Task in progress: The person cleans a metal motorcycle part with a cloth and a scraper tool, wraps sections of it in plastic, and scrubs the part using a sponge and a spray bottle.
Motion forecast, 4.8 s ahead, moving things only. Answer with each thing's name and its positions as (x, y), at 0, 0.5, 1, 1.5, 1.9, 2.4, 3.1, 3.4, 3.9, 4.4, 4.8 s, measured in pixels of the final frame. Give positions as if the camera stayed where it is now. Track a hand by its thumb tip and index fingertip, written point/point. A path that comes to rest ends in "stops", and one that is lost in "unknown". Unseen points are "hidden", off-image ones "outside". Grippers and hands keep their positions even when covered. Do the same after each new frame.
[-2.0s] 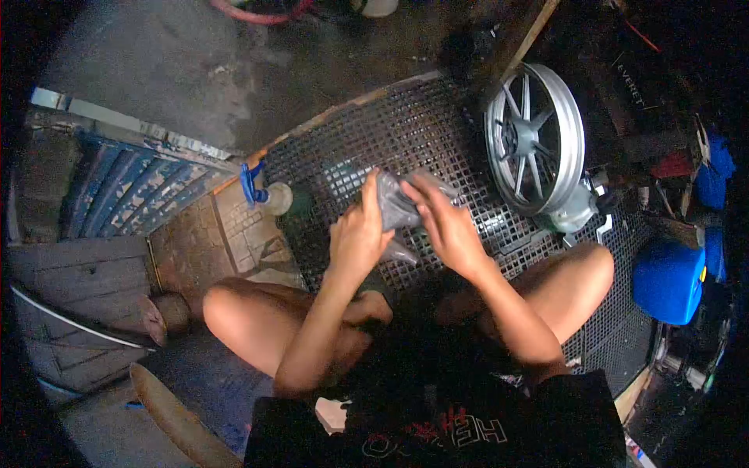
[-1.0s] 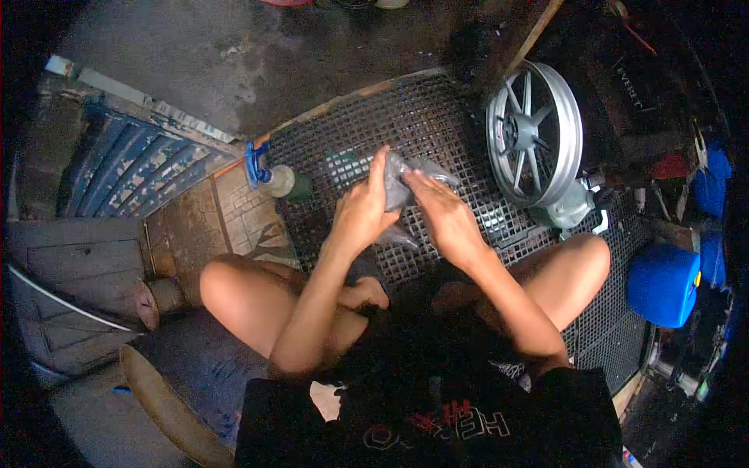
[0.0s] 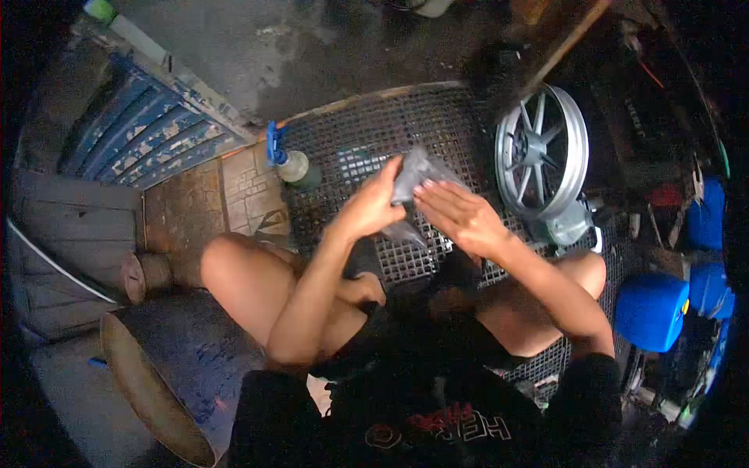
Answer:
gray metal motorcycle bracket: (410, 194) (415, 164) (414, 188) (414, 176) (416, 180) (414, 194) (410, 196) (423, 197) (438, 196) (438, 196) (445, 194)
small dark scrubbing pad: hidden hidden hidden hidden hidden (448, 177) (443, 204) (463, 200) (462, 197) hidden hidden
left hand: (401, 210)/(397, 158) (402, 185)/(402, 135) (402, 208)/(398, 154) (400, 196)/(398, 138) (400, 199)/(393, 136) (397, 207)/(393, 143) (389, 210)/(374, 156) (403, 216)/(387, 159) (421, 219)/(412, 161) (422, 219)/(409, 162) (428, 219)/(421, 165)
right hand: (442, 224)/(422, 201) (458, 197)/(447, 167) (469, 211)/(456, 185) (468, 191)/(452, 169) (465, 200)/(450, 174) (463, 199)/(450, 182) (453, 203)/(447, 192) (468, 217)/(469, 194) (476, 237)/(467, 203) (467, 211)/(470, 187) (470, 201)/(475, 198)

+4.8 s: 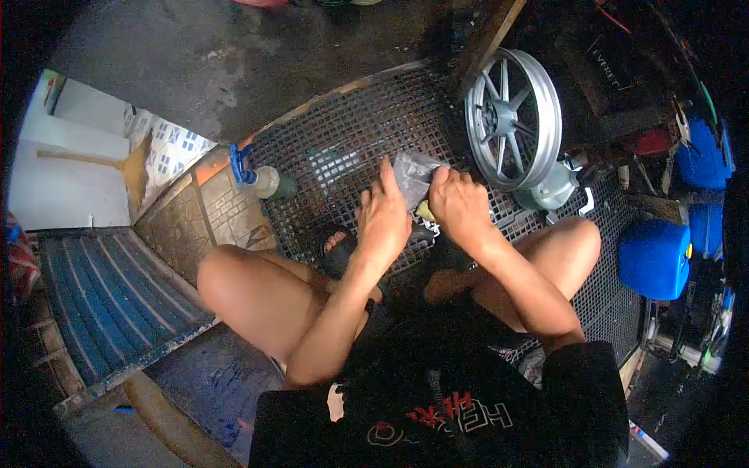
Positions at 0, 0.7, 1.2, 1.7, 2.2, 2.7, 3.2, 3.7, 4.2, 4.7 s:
gray metal motorcycle bracket: (413, 183) (427, 183) (413, 198) (409, 155) (399, 194) (396, 193) (400, 194) (398, 178) (401, 188) (383, 164)
small dark scrubbing pad: hidden hidden hidden (426, 151) (418, 228) (421, 202) hidden hidden hidden hidden
left hand: (401, 211)/(383, 158) (397, 203)/(401, 160) (376, 206)/(400, 169) (398, 174)/(384, 148) (364, 204)/(372, 180) (363, 203)/(370, 169) (368, 208)/(372, 182) (373, 200)/(371, 180) (373, 201)/(373, 177) (367, 179)/(351, 154)
right hand: (442, 185)/(446, 181) (441, 207)/(457, 206) (414, 228)/(428, 236) (434, 157)/(443, 150) (395, 226)/(405, 230) (404, 224)/(425, 195) (401, 218)/(403, 216) (413, 189)/(419, 173) (402, 187)/(410, 204) (398, 174)/(406, 174)

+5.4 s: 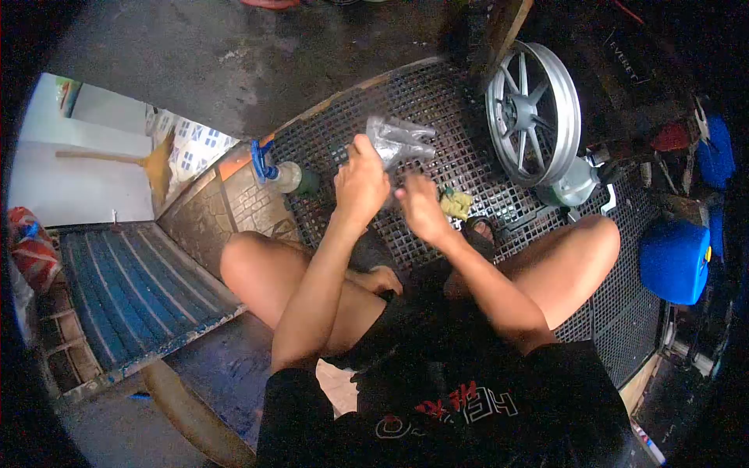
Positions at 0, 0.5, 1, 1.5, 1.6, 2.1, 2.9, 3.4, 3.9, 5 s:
gray metal motorcycle bracket: (396, 146) (397, 148) (391, 147) (386, 146) (384, 146) (392, 149) (381, 152) (379, 153) (379, 157) (369, 160)
small dark scrubbing pad: hidden hidden hidden hidden hidden hidden (399, 174) (398, 183) (413, 193) hidden
left hand: (379, 171)/(363, 147) (379, 171)/(366, 148) (377, 169)/(362, 149) (368, 171)/(355, 150) (366, 167)/(354, 148) (375, 169)/(360, 146) (366, 167)/(349, 145) (364, 168)/(348, 146) (363, 165)/(339, 141) (359, 176)/(329, 158)
right hand: (401, 190)/(408, 173) (401, 198)/(412, 199) (408, 194)/(411, 193) (400, 211)/(407, 211) (403, 196)/(407, 197) (402, 214)/(414, 209) (396, 194)/(407, 168) (403, 194)/(400, 182) (413, 199)/(412, 189) (394, 200)/(408, 181)

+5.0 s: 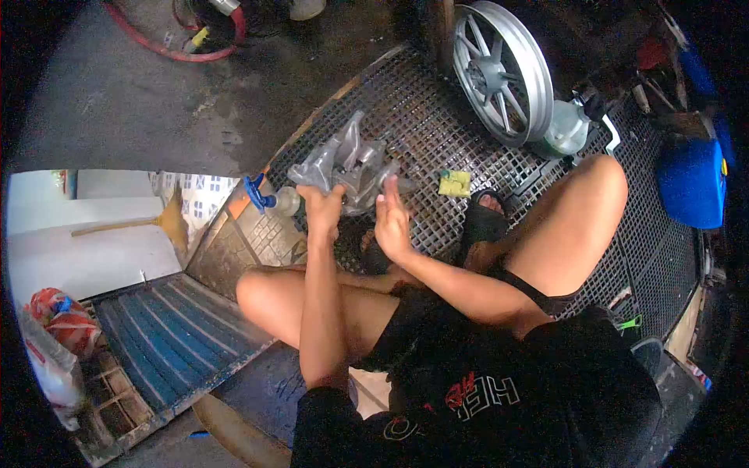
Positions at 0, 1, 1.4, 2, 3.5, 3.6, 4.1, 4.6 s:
gray metal motorcycle bracket: (349, 166) (359, 169) (390, 188) (392, 206) stops
small dark scrubbing pad: hidden (443, 150) (434, 122) hidden hidden hidden hidden hidden
left hand: (342, 184)/(312, 175) (348, 200)/(320, 170) (383, 243)/(354, 202) (393, 260)/(363, 222) (385, 256)/(349, 215) (384, 254)/(349, 213) stops
right hand: (381, 197)/(391, 175) (443, 149)/(438, 148) (441, 126)/(439, 116) (406, 145)/(411, 142) (408, 181)/(377, 172) (401, 187)/(369, 176) (403, 209)/(365, 198) (398, 218)/(364, 204)

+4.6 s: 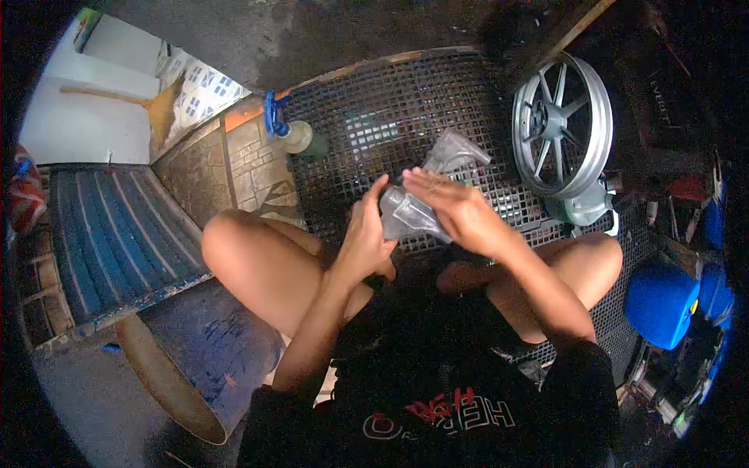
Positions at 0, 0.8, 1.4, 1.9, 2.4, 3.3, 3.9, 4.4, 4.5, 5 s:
gray metal motorcycle bracket: (421, 197) (429, 194) (429, 195) (433, 183) (430, 191) (428, 191) (426, 185) (424, 180) (429, 176) (444, 149)
left hand: (396, 238)/(380, 178) (403, 240)/(394, 182) (401, 234)/(390, 174) (401, 230)/(392, 172) (399, 232)/(390, 174) (396, 230)/(385, 174) (400, 228)/(385, 172) (399, 221)/(386, 168) (403, 218)/(388, 164) (427, 185)/(432, 144)
right hand: (436, 214)/(411, 185) (449, 218)/(420, 192) (447, 207)/(419, 179) (443, 222)/(411, 197) (445, 214)/(426, 182) (462, 174)/(444, 149) (460, 168)/(443, 148) (461, 168)/(443, 146) (466, 167)/(448, 146) (480, 171)/(462, 141)

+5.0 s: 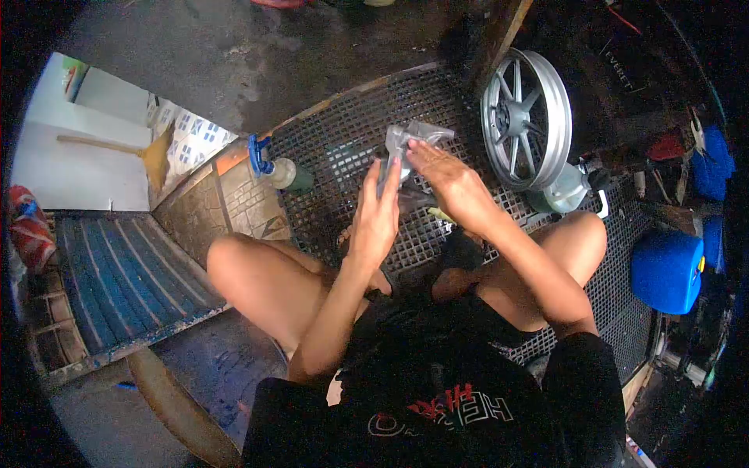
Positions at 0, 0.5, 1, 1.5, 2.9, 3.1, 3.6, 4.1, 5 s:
gray metal motorcycle bracket: (403, 161) (402, 159) (414, 147) (410, 147) (400, 189) (403, 191) (398, 193) stops
left hand: (395, 197)/(390, 159) (406, 196)/(381, 162) (403, 190)/(376, 153) (397, 181)/(373, 144) (404, 185)/(398, 156) (401, 187)/(395, 158) (391, 192)/(385, 161) stops
right hand: (438, 175)/(414, 151) (446, 155)/(426, 131) (413, 185)/(389, 166) (409, 195)/(381, 177) (445, 172)/(425, 147) (442, 177)/(423, 149) (429, 186)/(408, 159) (427, 190)/(406, 168) (427, 189)/(406, 166)

